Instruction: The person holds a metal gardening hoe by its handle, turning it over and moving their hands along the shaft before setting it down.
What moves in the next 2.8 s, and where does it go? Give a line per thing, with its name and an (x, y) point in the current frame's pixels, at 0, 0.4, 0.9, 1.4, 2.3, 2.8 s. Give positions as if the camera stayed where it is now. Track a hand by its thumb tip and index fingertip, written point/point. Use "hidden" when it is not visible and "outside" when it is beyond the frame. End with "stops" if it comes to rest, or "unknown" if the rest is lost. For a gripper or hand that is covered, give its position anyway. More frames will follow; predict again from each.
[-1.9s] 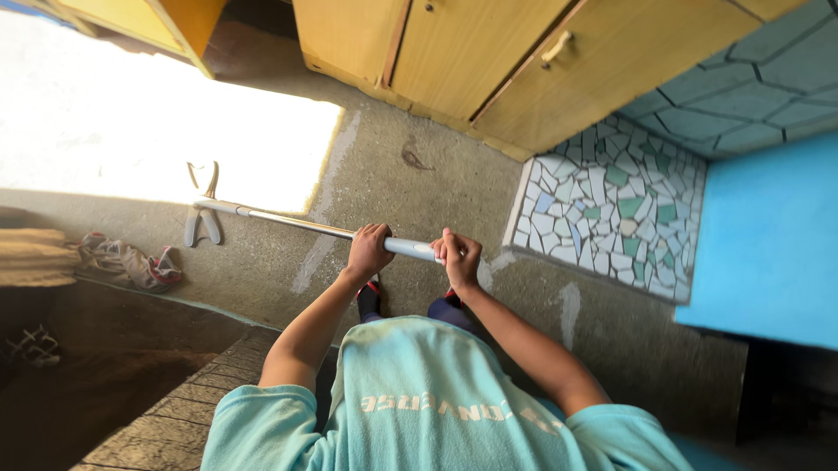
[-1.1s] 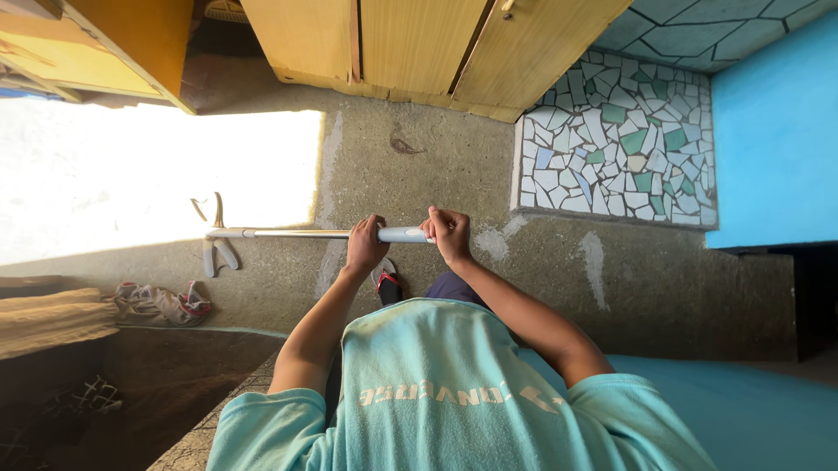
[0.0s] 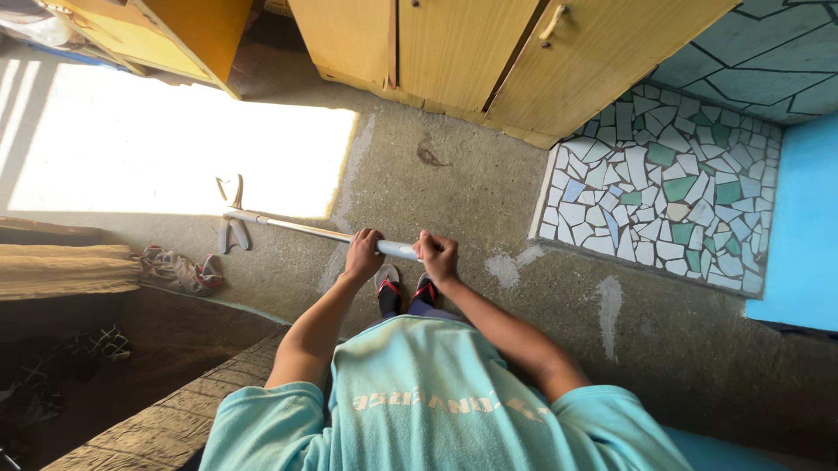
long-handled mop with metal shaft and X-shaped head: (322, 233) (363, 236) (458, 245) (444, 242) (306, 227) (276, 227)
left hand: (383, 250)/(381, 238) (410, 247)/(415, 238) (508, 268)/(509, 257) (501, 265)/(505, 255) (374, 253)/(376, 242) (346, 244)/(349, 236)
right hand: (422, 233)/(420, 255) (469, 231)/(463, 257) (602, 257)/(593, 274) (596, 251)/(589, 267) (424, 236)/(420, 256) (389, 228)/(389, 249)

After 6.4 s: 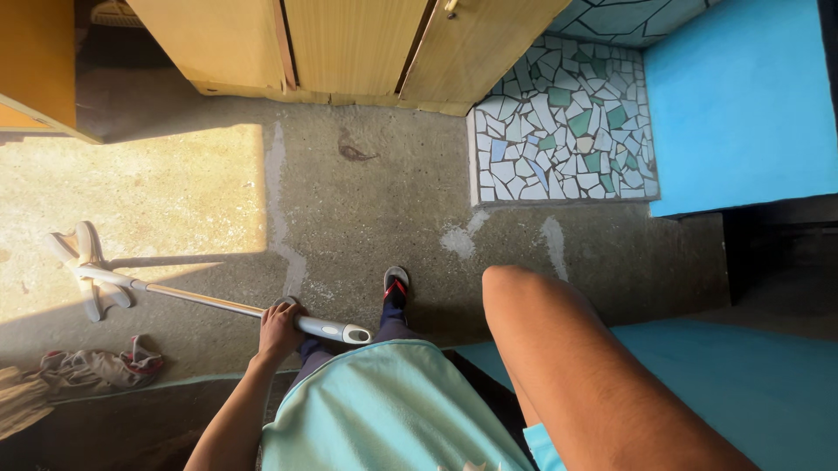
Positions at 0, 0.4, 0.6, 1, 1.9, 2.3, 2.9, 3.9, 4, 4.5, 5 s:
long-handled mop with metal shaft and X-shaped head: (225, 305) (227, 296) (232, 297) (267, 291) (256, 297) (251, 303) (343, 286) (300, 291) (302, 289) (303, 293) (279, 298)
left hand: (305, 321)/(309, 309) (308, 314)/(312, 302) (311, 309)/(319, 296) (342, 285)/(346, 272) (332, 291)/(329, 277) (314, 294)/(305, 278) (405, 286)/(397, 273) (357, 297)/(352, 285) (357, 297)/(352, 285) (357, 298)/(354, 284) (353, 302)/(348, 290)

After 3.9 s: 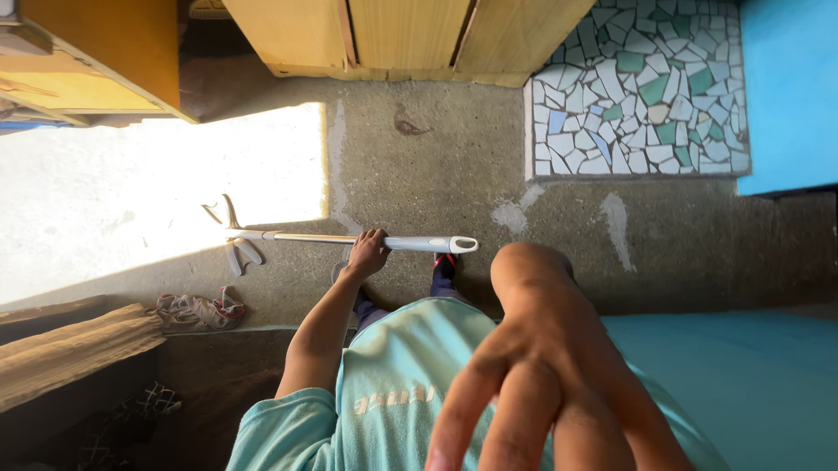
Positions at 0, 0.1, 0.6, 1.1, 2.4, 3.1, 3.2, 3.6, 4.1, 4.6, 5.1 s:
long-handled mop with metal shaft and X-shaped head: (340, 239) (342, 238) (342, 241) (322, 243) (354, 235) (319, 222) (298, 216) (268, 227) (341, 196) (389, 186) (390, 189)
left hand: (389, 248)/(385, 237) (389, 248)/(385, 237) (389, 249)/(387, 236) (386, 252)/(381, 241) (413, 234)/(406, 230) (370, 221)/(368, 214) (349, 217)/(347, 207) (317, 227)/(289, 212) (376, 205)/(356, 189) (405, 187)/(411, 193) (408, 196)/(416, 207)
right hand: (509, 469)/(438, 448) outside (532, 428)/(494, 399) (418, 262)/(411, 237) (453, 236)/(455, 221) (420, 227)/(424, 215) (398, 219)/(404, 207) (358, 229)/(369, 218) (441, 228)/(452, 220) (465, 244)/(475, 235) (461, 259)/(471, 246)

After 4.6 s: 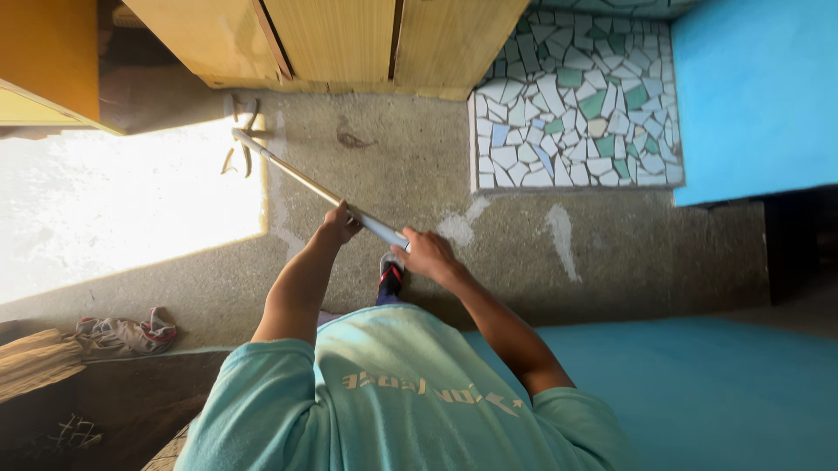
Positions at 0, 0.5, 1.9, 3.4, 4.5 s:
long-handled mop with metal shaft and X-shaped head: (323, 194) (323, 196) (324, 213) (374, 210) (337, 188)
left hand: (346, 194)/(353, 200) (348, 203)/(357, 214) (352, 223)/(358, 232) (386, 221)/(387, 230) (347, 185)/(358, 203)
right hand: (394, 250)/(407, 241) (393, 265)/(405, 252) (369, 294)/(380, 285) (408, 294)/(404, 287) (360, 245)/(358, 255)

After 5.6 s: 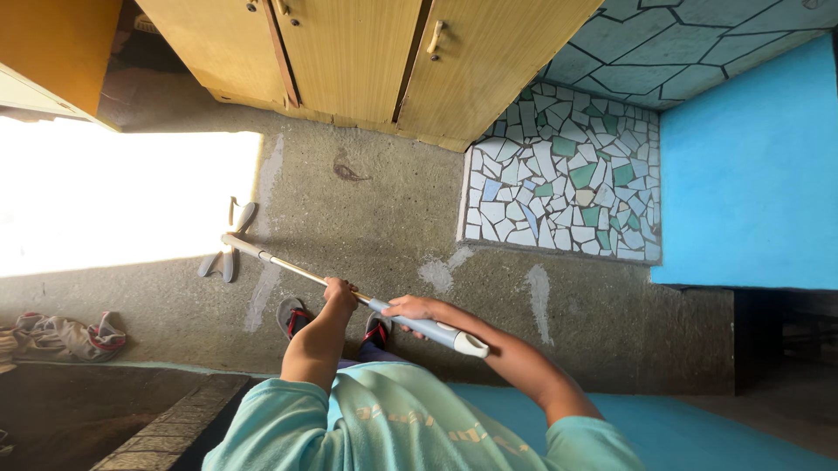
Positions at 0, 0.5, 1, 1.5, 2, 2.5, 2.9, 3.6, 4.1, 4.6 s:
long-handled mop with metal shaft and X-shaped head: (319, 281) (279, 277) (250, 272) (272, 279) (290, 276) (270, 271) (206, 264) (219, 264) (254, 259) (324, 271)
left hand: (321, 274)/(341, 280) (284, 265)/(301, 270) (264, 260)/(280, 263) (283, 271)/(297, 276) (304, 268)/(293, 277) (284, 264)/(289, 269) (233, 262)/(222, 269) (262, 282)/(249, 264) (318, 279)/(307, 257) (373, 278)/(371, 263)
right hand: (384, 313)/(384, 315) (333, 315)/(341, 314) (296, 307)/(308, 298) (339, 320)/(337, 297) (369, 320)/(351, 288) (356, 316)/(337, 285) (301, 327)/(275, 295) (307, 325)/(295, 291) (350, 294)/(345, 277) (415, 277)/(411, 265)

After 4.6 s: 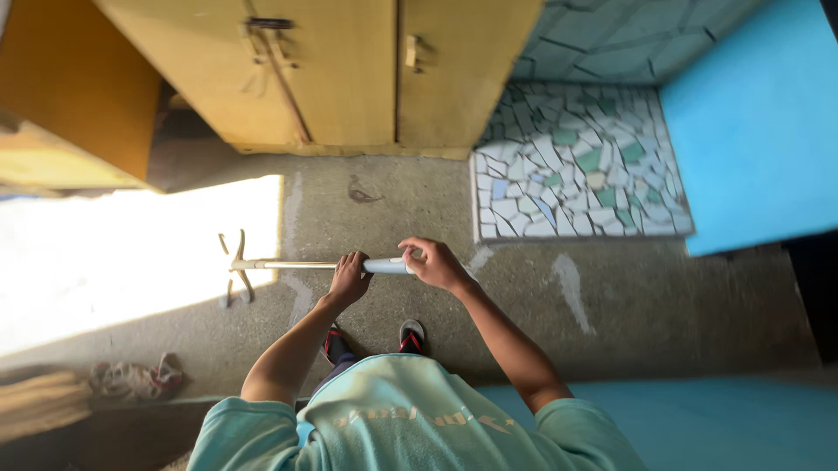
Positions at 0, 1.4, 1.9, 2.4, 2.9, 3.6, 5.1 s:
long-handled mop with metal shaft and X-shaped head: (321, 266) (258, 261) (228, 266) (330, 271) (354, 277) (327, 268) (343, 274)
left hand: (370, 271)/(367, 258) (321, 267)/(315, 263) (284, 271)/(277, 261) (393, 277)/(391, 268) (415, 288)/(413, 286) (396, 271)/(389, 263) (413, 278)/(408, 273)
right hand: (405, 258)/(400, 248) (363, 246)/(365, 261) (314, 254)/(319, 270) (441, 239)/(439, 255) (479, 258)/(478, 276) (448, 230)/(447, 248) (452, 245)/(450, 263)

